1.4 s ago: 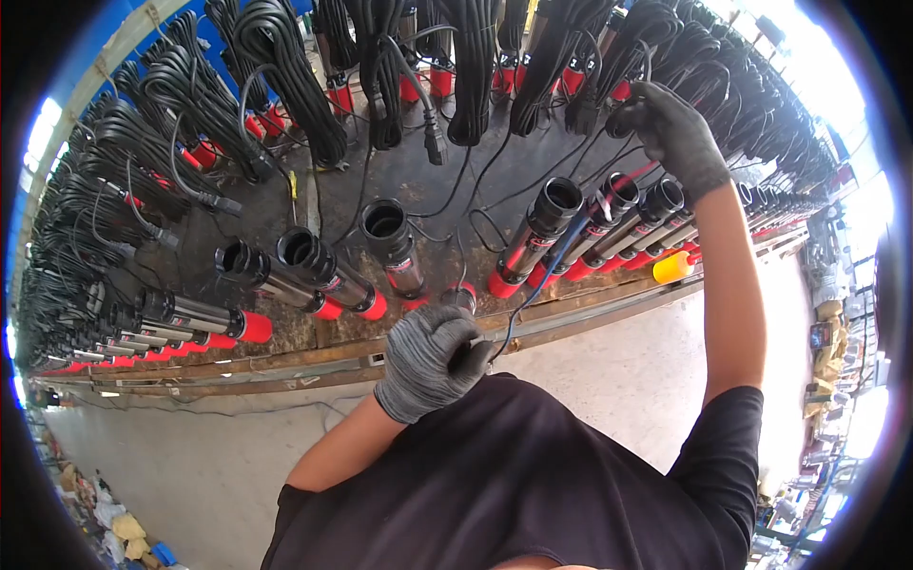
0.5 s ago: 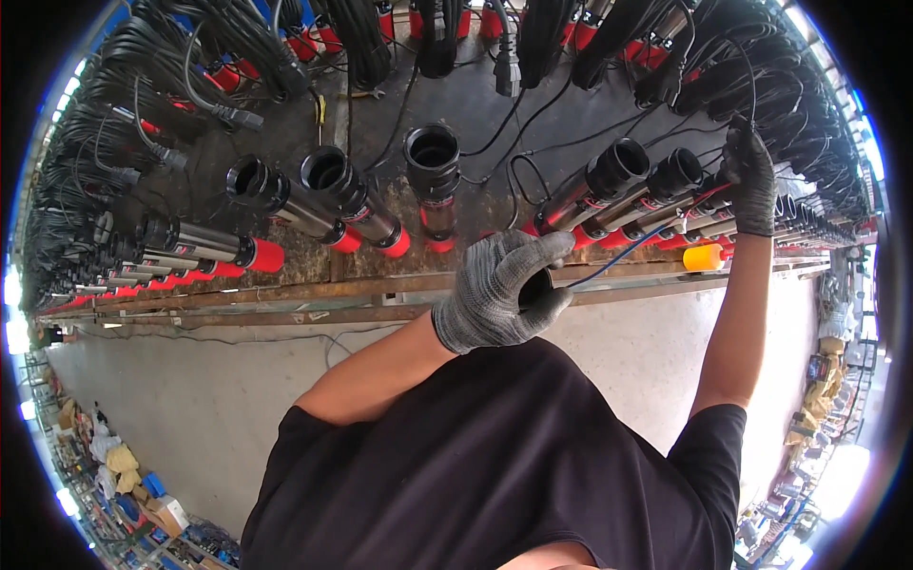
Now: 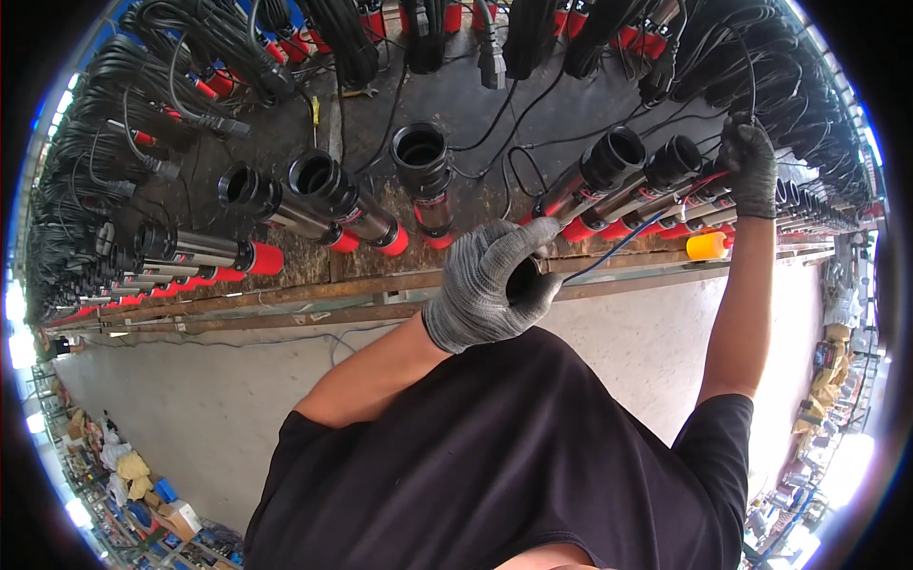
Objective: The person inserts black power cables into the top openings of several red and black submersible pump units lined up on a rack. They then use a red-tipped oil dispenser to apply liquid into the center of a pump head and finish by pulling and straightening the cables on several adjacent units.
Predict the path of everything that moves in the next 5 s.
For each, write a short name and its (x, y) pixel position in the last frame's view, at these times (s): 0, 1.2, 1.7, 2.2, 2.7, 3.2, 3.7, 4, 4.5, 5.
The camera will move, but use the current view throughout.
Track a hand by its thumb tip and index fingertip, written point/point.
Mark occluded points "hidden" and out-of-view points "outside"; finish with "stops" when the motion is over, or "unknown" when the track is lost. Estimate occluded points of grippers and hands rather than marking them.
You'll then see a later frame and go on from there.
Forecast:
steel pump with red base: (519, 271) (531, 251) (528, 252) (524, 260) (508, 274) (476, 425) (472, 495) (492, 505) (517, 505) (512, 493)
coiled black power cable: (605, 34) (708, 19) (710, 25) (774, 38) hidden (818, 469) (580, 499) (517, 496) (493, 530) outside
blue and red test lead: (656, 219) (676, 224) (675, 205) (675, 205) (744, 305) hidden hidden hidden hidden (461, 495)
left hand: (554, 276)/(558, 218) (554, 258)/(557, 204) (556, 258)/(563, 217) (550, 272)/(544, 238) (515, 298)/(513, 256) (475, 456)/(440, 452) (481, 499)/(473, 500) (494, 502)/(491, 507) (529, 504)/(519, 507) (517, 495)/(518, 496)
right hand: (743, 124)/(733, 116) (742, 124)/(715, 102) (691, 44)/(692, 21) (721, 41)/(726, 40) unknown

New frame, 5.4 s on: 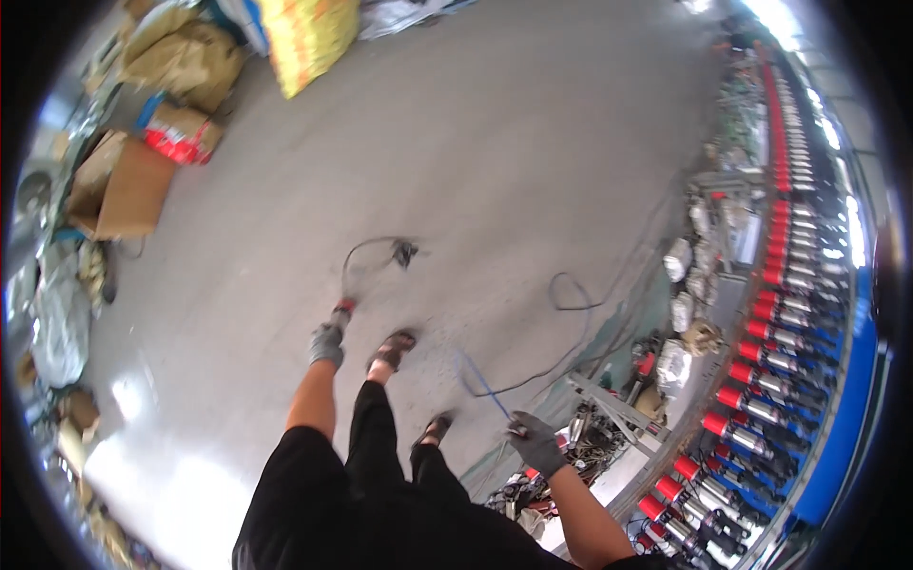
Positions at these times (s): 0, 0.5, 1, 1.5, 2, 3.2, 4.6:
blue and red test lead: (488, 390) (506, 474) (470, 566) outside outside outside outside
left hand: (334, 348)/(337, 332) (341, 358)/(333, 341) (444, 327)/(433, 317) (611, 512)/(610, 502) outside outside outside/(666, 564)
right hand: (507, 436)/(514, 414) (529, 504)/(531, 497) outside outside outside outside outside

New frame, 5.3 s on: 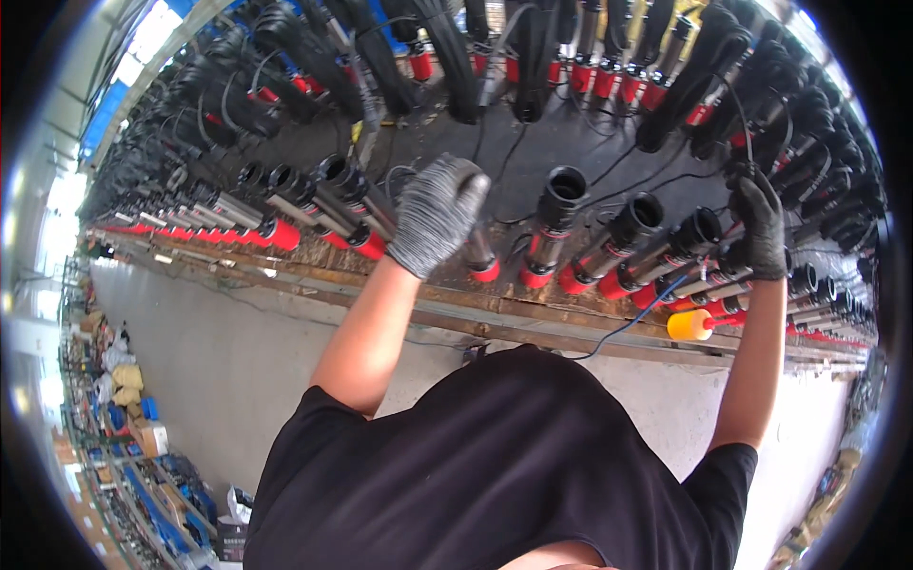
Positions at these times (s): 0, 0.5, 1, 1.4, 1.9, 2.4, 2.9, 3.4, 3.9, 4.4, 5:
steel pump with red base: (472, 239) (478, 286) (452, 281) (462, 275) (470, 292) (465, 290) (465, 290) (460, 263) (452, 233) (459, 226) (551, 240)
coiled black power cable: (692, 81) (691, 100) (690, 113) (699, 94) (698, 90) (698, 95) (697, 88) (694, 75) (691, 74) (700, 71) (745, 89)
blue and red test lead: (671, 289) (668, 294) (667, 297) (673, 292) (675, 289) (677, 288) (676, 285) (675, 286) (715, 262) (727, 295) (707, 304)
left hand: (484, 180)/(477, 178) (488, 295)/(481, 289) (463, 288)/(456, 280) (467, 291)/(465, 285) (495, 291)/(482, 263) (498, 289)/(467, 240) (502, 291)/(472, 243) (473, 256)/(450, 222) (432, 172)/(425, 155) (439, 164)/(436, 148) (552, 170)/(555, 164)

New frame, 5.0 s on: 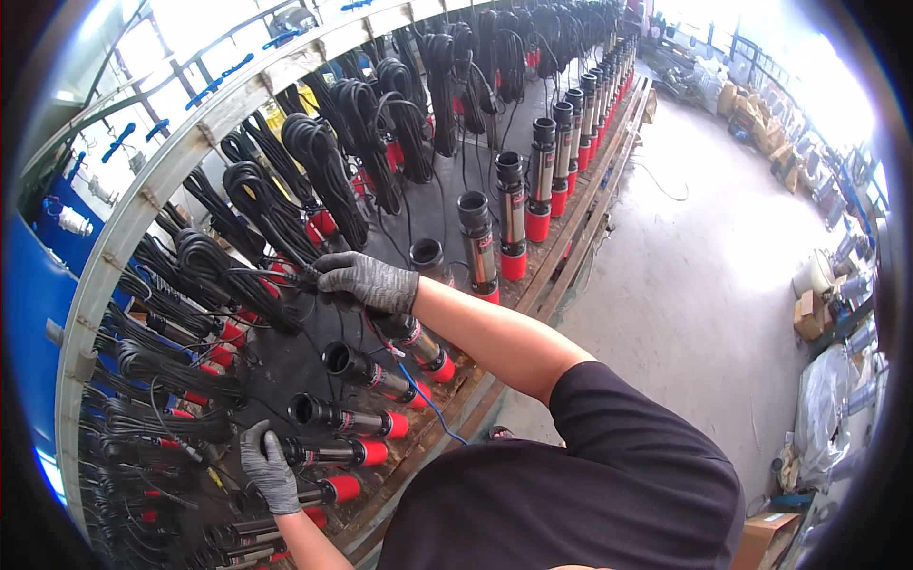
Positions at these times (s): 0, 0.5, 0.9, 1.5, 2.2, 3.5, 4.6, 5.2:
steel pump with red base: (325, 453) (324, 451) (273, 499) stops
steel pump with red base: (347, 418) (347, 418) (329, 460) (359, 477) (357, 475) (334, 469) (381, 445) (409, 442)
coiled black power cable: (271, 214) (270, 212) (257, 310) stops
coiled black power cable: (325, 174) (325, 174) (325, 174) (314, 231) (297, 223) (249, 307) stops
blue and red test lead: (409, 378) (410, 377) (414, 383) (413, 367) (413, 359) (405, 381) stops
yellow oil bottle with red tip: (486, 339) (486, 339) (486, 339) (486, 339) (486, 339) (486, 339) (463, 369) (396, 423)
left hand: (267, 434)/(267, 426) (260, 434)/(263, 433) (279, 445)/(281, 445) (332, 489)/(329, 488) (322, 491)/(317, 489) (300, 471)/(279, 461) (365, 456)/(296, 455) (389, 453)/(319, 449)
right hand: (319, 283)/(310, 278) (323, 285)/(319, 281) (327, 278)/(324, 277) (335, 267)/(330, 273) (340, 250)/(333, 265) (500, 282)/(505, 255) (496, 390)/(452, 332) (442, 409)/(370, 396)

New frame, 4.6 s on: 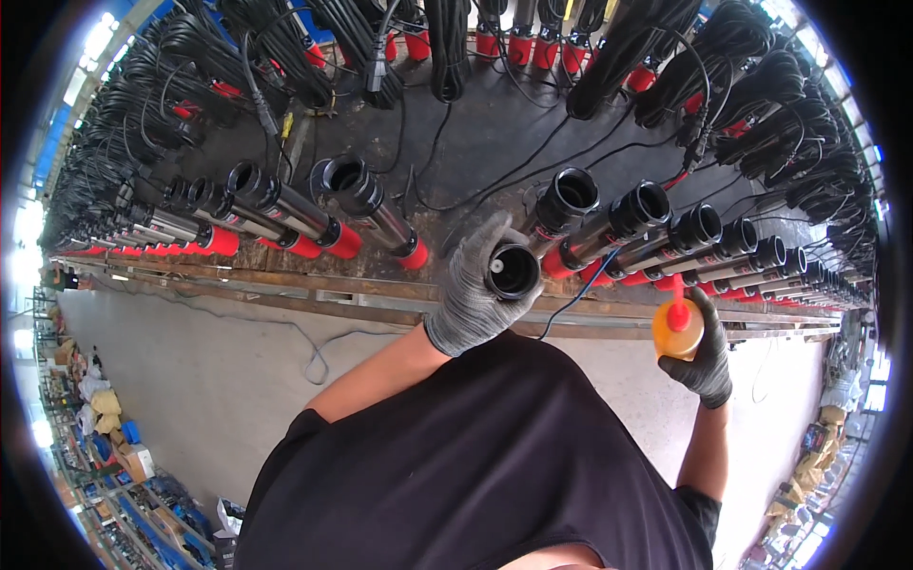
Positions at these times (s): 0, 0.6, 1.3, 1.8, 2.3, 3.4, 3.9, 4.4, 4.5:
steel pump with red base: (508, 269) (536, 293) (548, 293) (542, 290) (527, 284) (524, 260) (536, 269) (559, 281) (565, 278)
yellow oil bottle with red tip: (678, 326) (669, 329) (649, 294) (634, 295) (632, 293) (670, 333) (738, 328) (740, 311) (741, 310)
left hand: (536, 282)/(507, 213) (557, 304)/(550, 242) (568, 293)/(568, 240) (566, 294)/(554, 238) (552, 295)/(538, 235) (495, 256)/(486, 212) (479, 251)/(473, 251) (516, 293)/(511, 286) (526, 285)/(524, 277)
right hand: (661, 363)/(693, 292) (684, 354)/(663, 273) (657, 324)/(632, 269) (644, 327)/(627, 271) (650, 331)/(627, 283) (663, 342)/(697, 319) (734, 321)/(749, 328) (735, 304)/(750, 308) (745, 315)/(754, 319)

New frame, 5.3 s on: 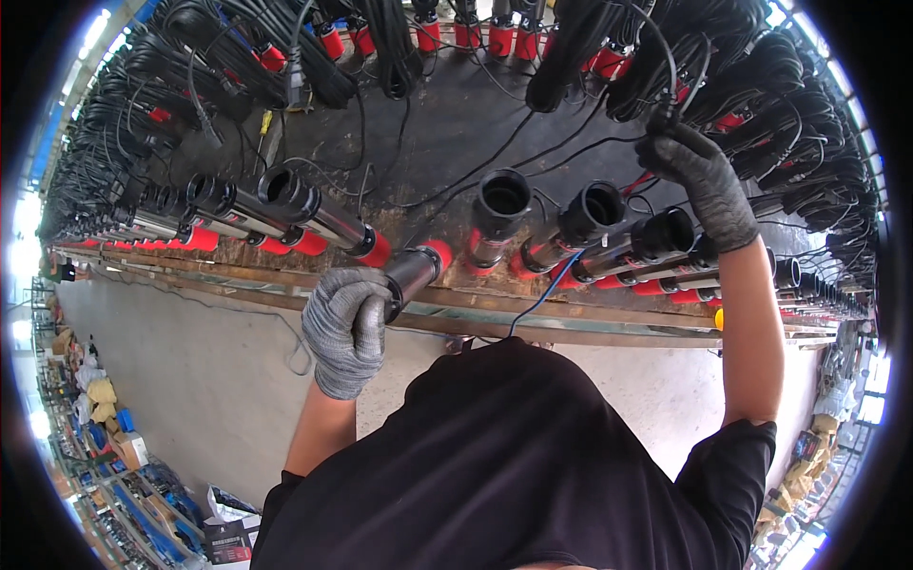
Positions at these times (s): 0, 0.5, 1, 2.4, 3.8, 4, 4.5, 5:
steel pump with red base: (407, 275) (392, 272) (403, 262) (404, 202) stops
steel pump with red base: (496, 221) (496, 221) (496, 221) (495, 231) (503, 231) (492, 270) (488, 274) (493, 268)
coiled black power cable: (659, 64) (672, 70) (688, 49) (694, 41) stops
blue and red test lead: (568, 265) (622, 284) (636, 295) (627, 287) (634, 284) (630, 285) (631, 283) (624, 289)
left hand: (380, 293)/(379, 290) (366, 282)/(363, 277) (376, 257)/(377, 254) (512, 186)/(523, 156) (528, 197)/(542, 176) (521, 270)/(538, 251) (510, 302)/(515, 299) (509, 289)/(513, 285)
right hand: (668, 140)/(652, 129) (743, 169)/(717, 161) (741, 185)/(712, 187) (735, 181)/(724, 175) (741, 192)/(733, 182) (739, 192)/(719, 177) stops

